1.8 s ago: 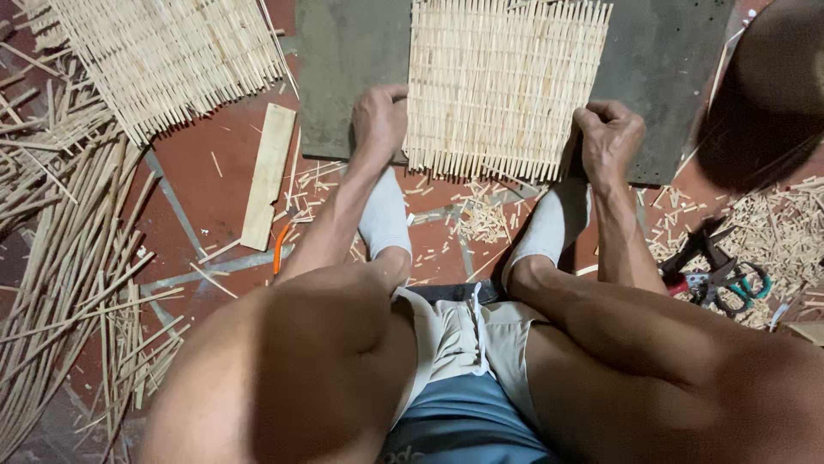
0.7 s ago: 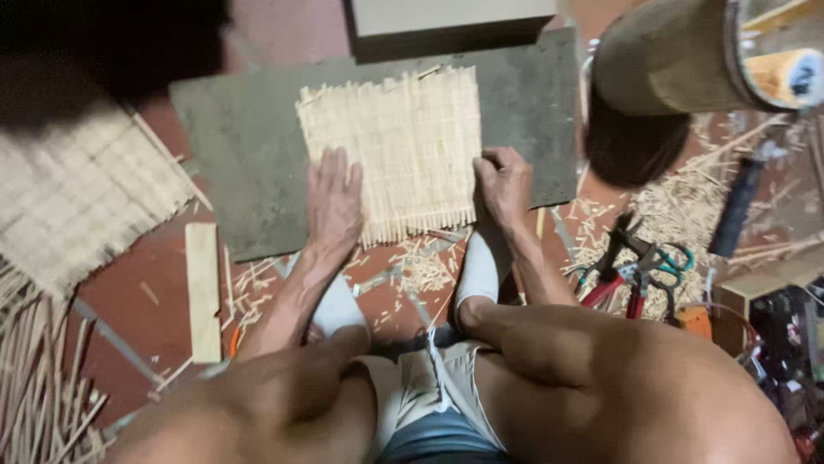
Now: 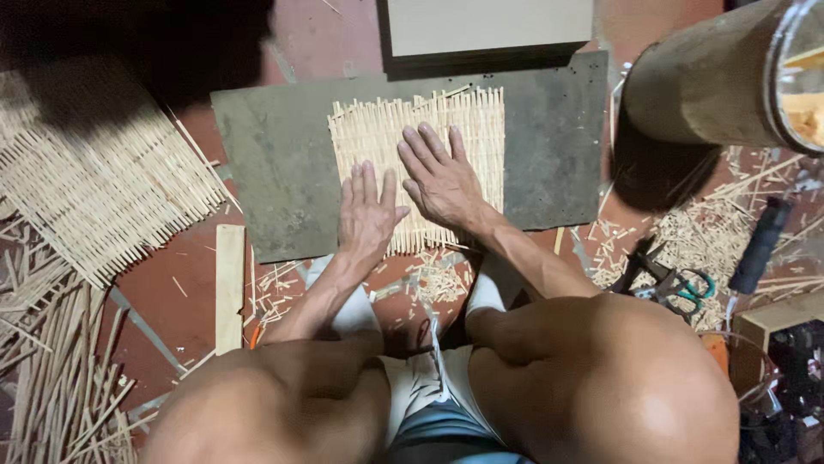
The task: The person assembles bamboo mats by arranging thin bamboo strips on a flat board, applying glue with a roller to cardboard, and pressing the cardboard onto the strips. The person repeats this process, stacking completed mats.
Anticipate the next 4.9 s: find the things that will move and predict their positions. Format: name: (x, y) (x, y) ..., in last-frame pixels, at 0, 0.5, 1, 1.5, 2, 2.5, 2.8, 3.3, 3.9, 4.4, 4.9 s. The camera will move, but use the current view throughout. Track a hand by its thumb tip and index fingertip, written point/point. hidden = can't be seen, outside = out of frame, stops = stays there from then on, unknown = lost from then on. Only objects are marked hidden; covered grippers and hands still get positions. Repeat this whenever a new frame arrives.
woven bamboo mat with trimmed sides: (422, 168) (427, 168) (436, 161) (381, 86) outside outside outside outside hidden hidden hidden
left hand: (407, 210)/(387, 172) (347, 175)/(344, 169) (345, 167)/(347, 157) (257, 131)/(248, 109) outside outside outside outside (84, 147)/(86, 154) (342, 242)/(341, 258) (67, 252)/(36, 246)
right hand: (406, 183)/(401, 143) (520, 164)/(529, 149) (509, 158)/(516, 151) (519, 54)/(515, 41) outside outside outside outside (510, 63)/(516, 68) (531, 238)/(526, 236) (526, 233)/(528, 226)

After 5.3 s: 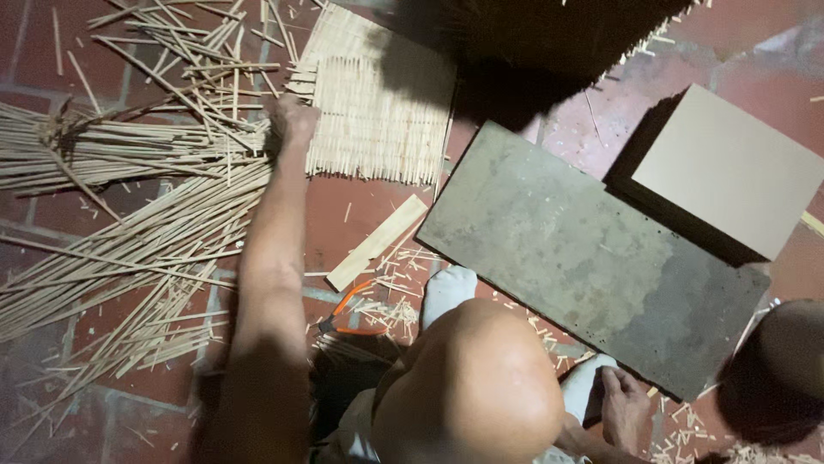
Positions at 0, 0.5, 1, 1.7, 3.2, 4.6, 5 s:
woven bamboo mat with protruding strips: (379, 121) (389, 117) (400, 83) (588, 293) (573, 257) (580, 255) (580, 255)
left hand: (314, 120)/(304, 105) (333, 96)/(328, 100) (345, 59)/(347, 47) (516, 277)/(529, 254) (522, 268)/(526, 212) (485, 201)/(475, 168) (369, 256)/(349, 228)
right hand: (607, 371)/(607, 372) (609, 371)/(611, 376) (616, 358)/(611, 358) (613, 307)/(594, 294) (588, 291)/(625, 274) (584, 294)/(621, 276) (666, 354)/(679, 346)

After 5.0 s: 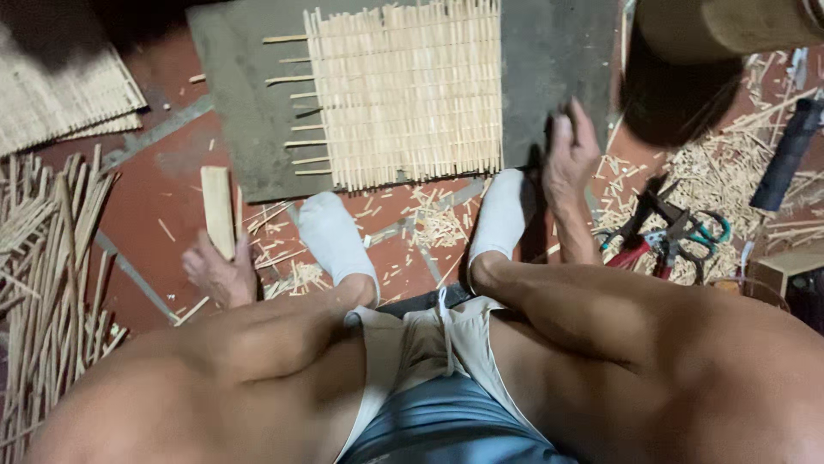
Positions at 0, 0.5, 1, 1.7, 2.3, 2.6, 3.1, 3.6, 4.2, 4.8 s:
flat wooden slat: (220, 219) (387, 101) (420, 92) (416, 96) (415, 102) (415, 101) (413, 102) (415, 103) (427, 105) (433, 107)
small flat bamboo stick tool: (563, 185) (563, 185) (566, 184) (579, 140) (519, 12) (519, 19) (467, 20) (469, 26) (406, 27) (370, 27)
left hand: (247, 242)/(203, 233) (398, 133)/(406, 95) (427, 126)/(443, 81) (457, 130)/(453, 90) (465, 165)/(468, 113) (466, 165)/(468, 112) (469, 170)/(467, 119) (466, 164)/(447, 130) (462, 162)/(440, 152) (460, 169)/(450, 160)
right hand: (562, 121)/(572, 102) (553, 229)/(573, 220) (554, 201)/(568, 205) (566, 142)/(571, 139) (507, 24)/(501, 18) (510, 27)/(505, 27) (460, 26)/(454, 28) (459, 30)/(452, 31) (408, 36)/(404, 36) (372, 34)/(369, 36)

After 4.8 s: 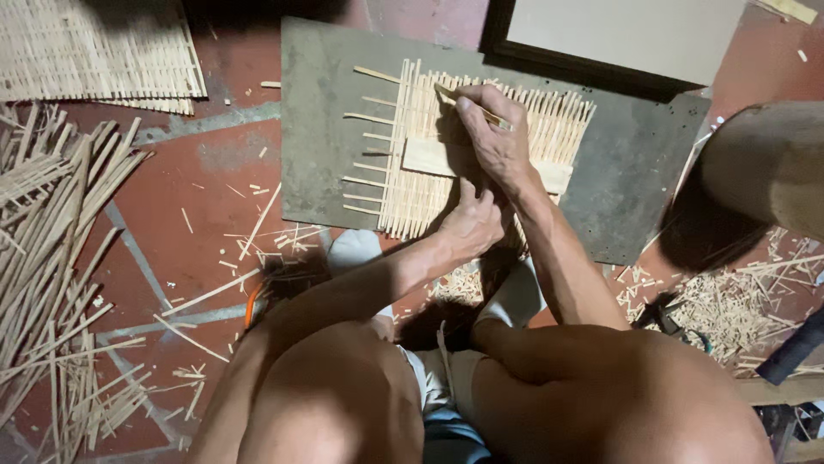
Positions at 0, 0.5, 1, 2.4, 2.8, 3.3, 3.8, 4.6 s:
flat wooden slat: (487, 166) (480, 166) (472, 167) (470, 164) (474, 162) (480, 163) stops
small flat bamboo stick tool: (474, 107) (568, 125) (538, 129) (593, 146) (570, 140) (620, 190) (560, 243) (525, 239)
left hand: (492, 230)/(485, 218) (499, 217)/(488, 197) (504, 235)/(499, 196) (497, 244)/(515, 193) (498, 233)/(481, 202) (474, 199)/(512, 175) (477, 234)/(500, 172) (475, 184)/(492, 166)
right hand: (464, 100)/(458, 96) (552, 106)/(542, 106) (535, 121)/(530, 117) (584, 136)/(578, 130) (559, 128)/(549, 124) (606, 172)/(595, 173) (549, 238)/(545, 240) (518, 233)/(512, 237)

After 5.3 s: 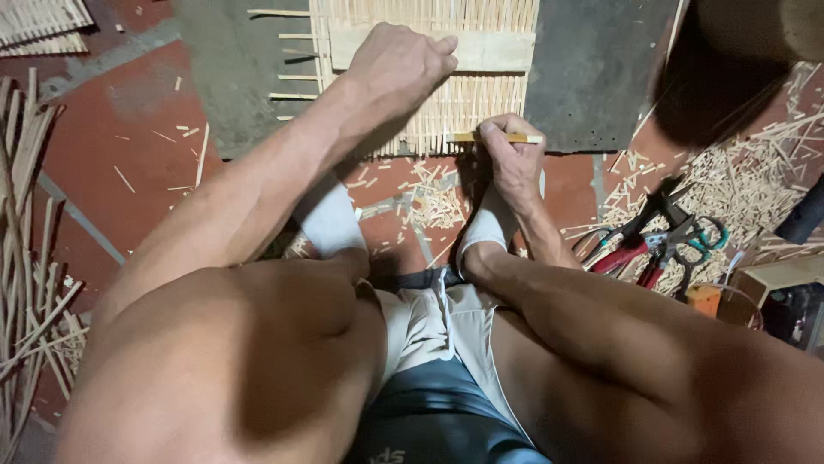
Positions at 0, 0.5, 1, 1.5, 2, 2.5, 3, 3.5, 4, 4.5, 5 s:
small flat bamboo stick tool: (496, 138) (526, 144) (520, 140) (428, 137) (405, 135) (490, 129) (469, 139) (433, 152) (462, 152) (438, 169) (419, 183)
left hand: (446, 55)/(439, 71) (452, 56)/(422, 78) (446, 58)/(430, 66) (426, 58)/(450, 62) (433, 58)/(449, 60) (415, 66)/(417, 72) (425, 62)/(438, 62) (434, 62)/(417, 74) (447, 63)/(407, 84) (406, 84)/(440, 57) (410, 100)/(441, 59)
right hand: (486, 126)/(480, 133) (516, 127)/(510, 136) (506, 126)/(501, 136) (419, 141)/(423, 141) (403, 137)/(407, 139) (482, 122)/(482, 126) (460, 133)/(460, 137) (430, 139)/(434, 152) (448, 150)/(448, 154) (428, 166)/(445, 170) (414, 166)/(411, 185)

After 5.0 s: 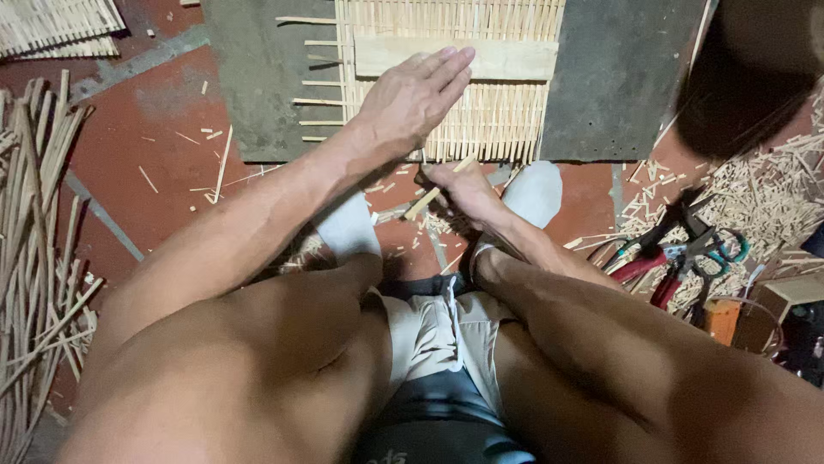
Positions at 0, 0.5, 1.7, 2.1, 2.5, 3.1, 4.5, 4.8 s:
flat wooden slat: (456, 59) (455, 58) (456, 59) (457, 62) (180, 142) (178, 196) hidden hidden
small flat bamboo stick tool: (438, 189) (432, 192) (606, 164) (583, 224) stops
left hand: (430, 106)/(462, 66) (427, 110)/(461, 70) (442, 116)/(466, 71) (441, 82)/(457, 49) (207, 181)/(171, 159) (262, 197)/(238, 176) (347, 163)/(341, 150) (348, 162)/(340, 156)
right hand: (430, 172)/(427, 191) (422, 175)/(421, 190) (569, 168)/(581, 169) (566, 216)/(591, 219) (605, 305)/(631, 299) (688, 279)/(711, 270) outside outside

